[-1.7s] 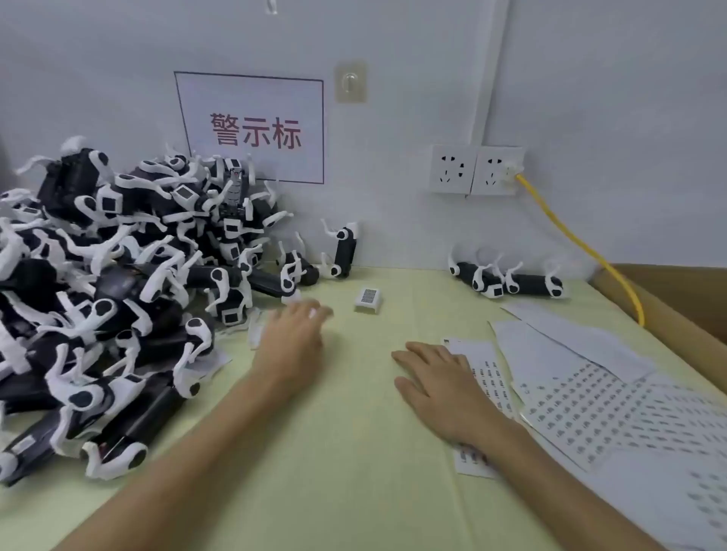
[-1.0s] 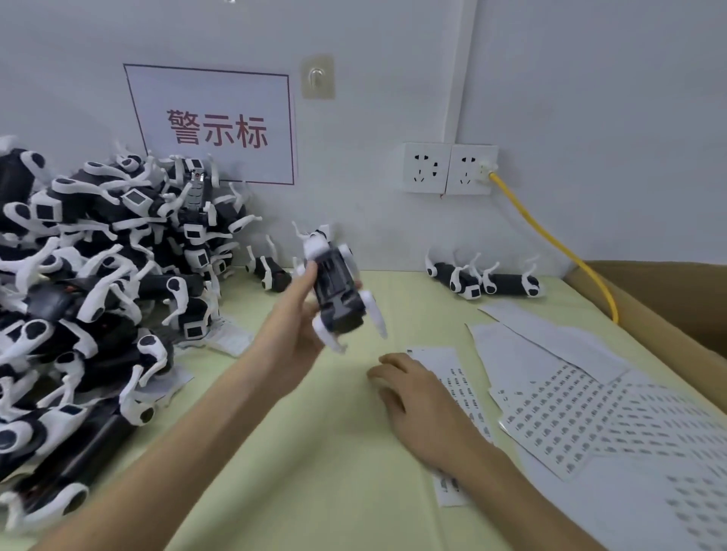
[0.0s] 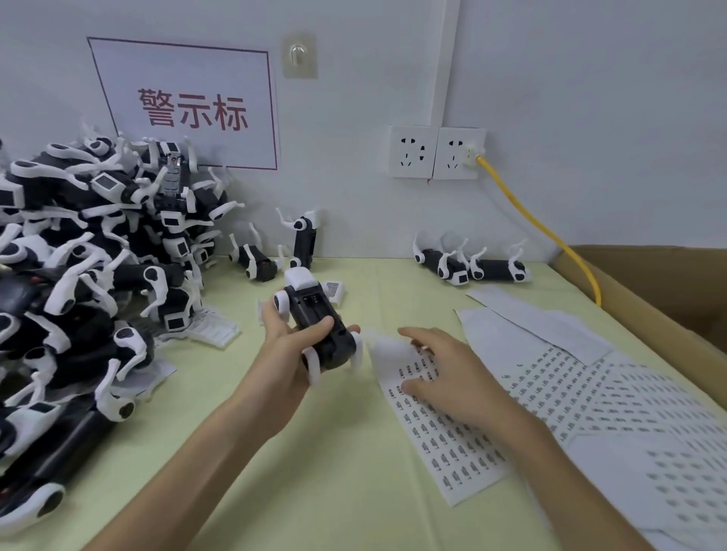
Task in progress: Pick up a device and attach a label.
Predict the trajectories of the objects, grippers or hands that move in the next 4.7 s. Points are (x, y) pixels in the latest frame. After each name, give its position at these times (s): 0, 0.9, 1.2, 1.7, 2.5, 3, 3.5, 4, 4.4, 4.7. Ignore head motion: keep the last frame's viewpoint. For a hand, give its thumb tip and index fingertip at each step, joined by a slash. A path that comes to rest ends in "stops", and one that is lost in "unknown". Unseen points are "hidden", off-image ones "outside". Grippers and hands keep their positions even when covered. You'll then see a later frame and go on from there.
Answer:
black and white robot dog toy: (317, 322) (337, 320) (358, 318) (350, 324) (365, 331) (358, 327) (388, 344) (363, 321) (349, 338) (348, 339)
narrow white label sheet: (434, 418) (455, 404) (447, 385) stops
left hand: (332, 322)/(311, 287) (322, 316)/(339, 271) (351, 332)/(368, 322) (343, 331)/(316, 348) (366, 349)/(341, 364) (356, 337)/(334, 354) (373, 346)/(357, 356) (352, 330)/(306, 329) (339, 354)/(330, 301) (340, 354)/(323, 317)
right hand: (400, 380)/(396, 324) (437, 371)/(441, 333) (380, 333)/(379, 294) (369, 348)/(368, 310) (380, 338)/(380, 309) (364, 351)/(363, 338) (400, 319)/(404, 329) (352, 361)/(359, 313) (372, 353)/(373, 308) (436, 362)/(460, 355)

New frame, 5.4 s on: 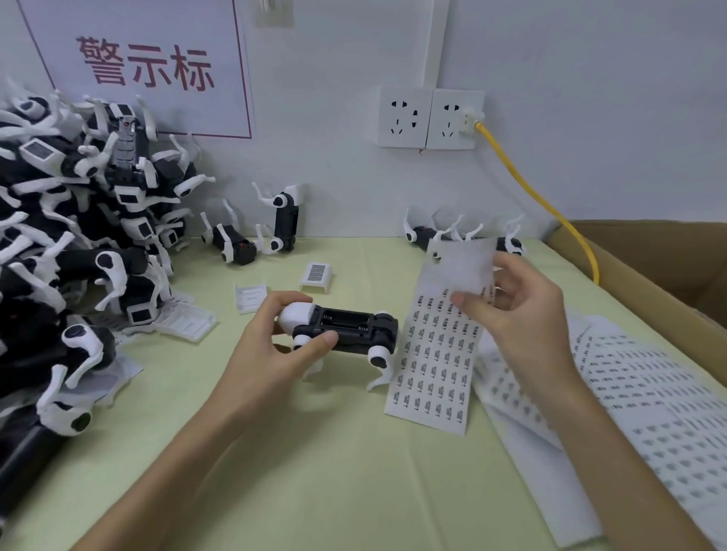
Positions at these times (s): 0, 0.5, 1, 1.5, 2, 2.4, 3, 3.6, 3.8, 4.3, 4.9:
black and white robot dog toy: (343, 331) (320, 324) (287, 313) (287, 313) (287, 313) (287, 313) (287, 313) (287, 313) (287, 313) (310, 317) (327, 320)
narrow white label sheet: (443, 335) (408, 377) (382, 378) (375, 395) (357, 412) (360, 394) (372, 431) (372, 431) (372, 431) (372, 431) (370, 437)
left hand: (331, 336)/(316, 305) (360, 334)/(383, 313) (373, 333)/(396, 326) (364, 327)/(379, 330) (373, 335)/(405, 338) (363, 328)/(375, 334) (363, 322)/(377, 324) (377, 335)/(372, 365) (364, 327)/(357, 343) (378, 331)/(383, 325) (326, 358)/(315, 304)
right hand: (449, 298)/(469, 259) (396, 321)/(410, 230) (379, 327)/(381, 294) (382, 327)/(385, 310) (396, 334)/(396, 342) (407, 308)/(402, 315) (417, 302)/(418, 313) (396, 330)/(420, 330) (393, 326)/(409, 330) (382, 324)/(386, 325) (384, 345)/(418, 300)

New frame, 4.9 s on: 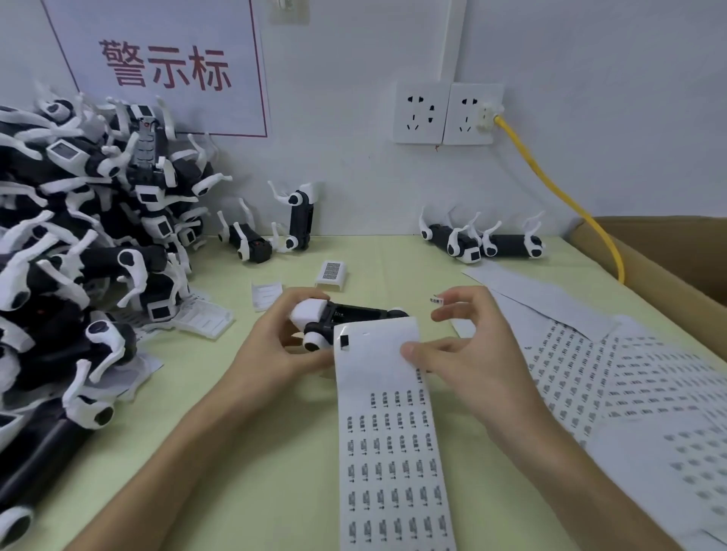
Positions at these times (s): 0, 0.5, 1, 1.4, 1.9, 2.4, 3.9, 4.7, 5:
black and white robot dog toy: (344, 318) (336, 288) (363, 303) (368, 313) (371, 316) (374, 316) (373, 318) (368, 326) (359, 329)
narrow white label sheet: (390, 437) (450, 439) stops
left hand: (343, 356)/(332, 301) (321, 294)/(335, 299) (382, 336)/(357, 303) (405, 355)/(375, 319) (411, 358)/(371, 312) (416, 363)/(365, 318) (386, 334)/(374, 329) (365, 326)/(368, 327) (359, 306)/(365, 323)
right hand: (402, 344)/(437, 298) (488, 282)/(487, 272) (401, 319)/(405, 320) (412, 314)/(414, 319) (415, 316)/(418, 321) (415, 315)/(423, 323) (421, 304)/(445, 269) (419, 326)/(414, 293) (400, 327)/(392, 311)

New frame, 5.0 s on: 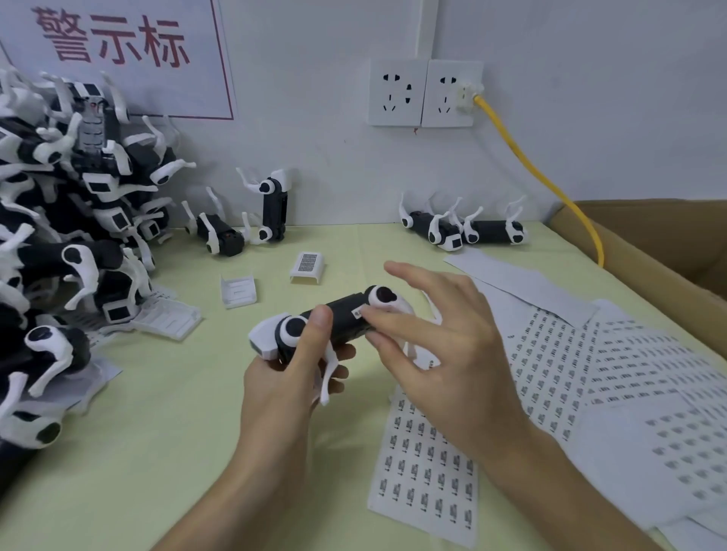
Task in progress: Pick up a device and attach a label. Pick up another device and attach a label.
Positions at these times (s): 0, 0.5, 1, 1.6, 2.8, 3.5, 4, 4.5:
black and white robot dog toy: (333, 325) (334, 340) (328, 341) (329, 337) (336, 333) hidden hidden hidden
left hand: (330, 301)/(340, 319) (323, 319)/(348, 341) (320, 322)/(335, 355) (319, 320)/(339, 347) (324, 301)/(320, 361) (298, 305)/(340, 325) (300, 318)/(313, 329) (270, 314)/(278, 322)
right hand: (377, 322)/(368, 305) (376, 326)/(363, 316) (366, 332)/(363, 320) (369, 328)/(357, 307) (361, 351)/(351, 290) unknown

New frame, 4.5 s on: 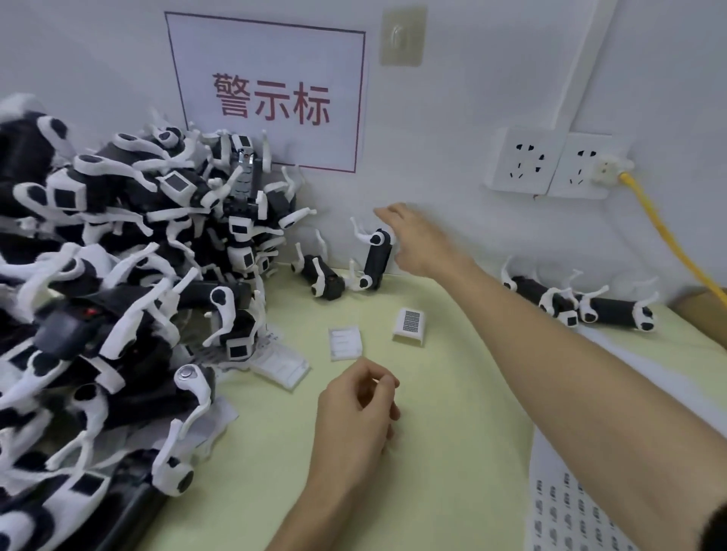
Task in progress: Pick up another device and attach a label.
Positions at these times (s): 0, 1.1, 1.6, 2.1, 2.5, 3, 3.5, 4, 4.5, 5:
black and white robot dog toy: (376, 256) (531, 450) (467, 396) (463, 399) (484, 416) (470, 405) (474, 414) (481, 415) (513, 446) (495, 430)
left hand: (385, 381)/(395, 393) (547, 462)/(494, 495) (479, 410)/(483, 392) (464, 404)/(482, 397) (502, 433)/(500, 426) (468, 401)/(493, 412) (452, 388)/(500, 387) (467, 403)/(504, 396) (517, 441)/(522, 448) (508, 429)/(522, 434)
right hand: (407, 250)/(381, 216) (541, 386)/(499, 357) (486, 426)/(478, 390) (502, 435)/(480, 398) (521, 435)/(498, 450) (486, 428)/(479, 420) (515, 422)/(506, 421) (505, 418)/(507, 390) (527, 431)/(514, 416) (514, 418)/(507, 412)

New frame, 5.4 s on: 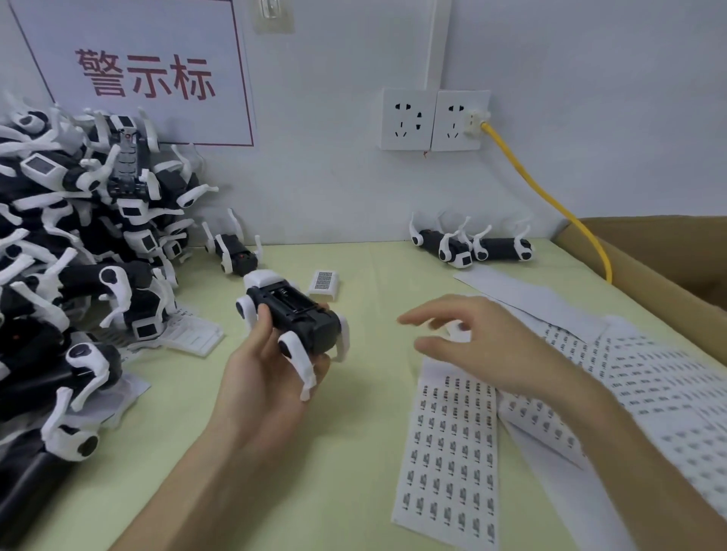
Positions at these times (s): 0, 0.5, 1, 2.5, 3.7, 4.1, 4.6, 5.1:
black and white robot dog toy: (293, 317) (294, 299) (297, 293) (309, 285) (269, 291) (291, 300) (308, 303) (309, 305)
narrow white label sheet: (452, 443) (445, 405) (402, 407) (368, 403) (374, 357) (408, 397) stops
left hand: (275, 304)/(302, 286) (332, 316)/(324, 300) (330, 316)/(334, 283) (370, 353)/(324, 283) (334, 315)/(283, 283) (330, 318)/(313, 292) (354, 340)/(342, 306) (358, 345)/(339, 315)
right hand: (411, 340)/(393, 321) (431, 347)/(436, 294) (375, 334)/(410, 276) (379, 342)/(385, 351) (402, 317)/(392, 318) (414, 303)/(417, 305) (389, 325)/(396, 327) (386, 332)/(394, 331)

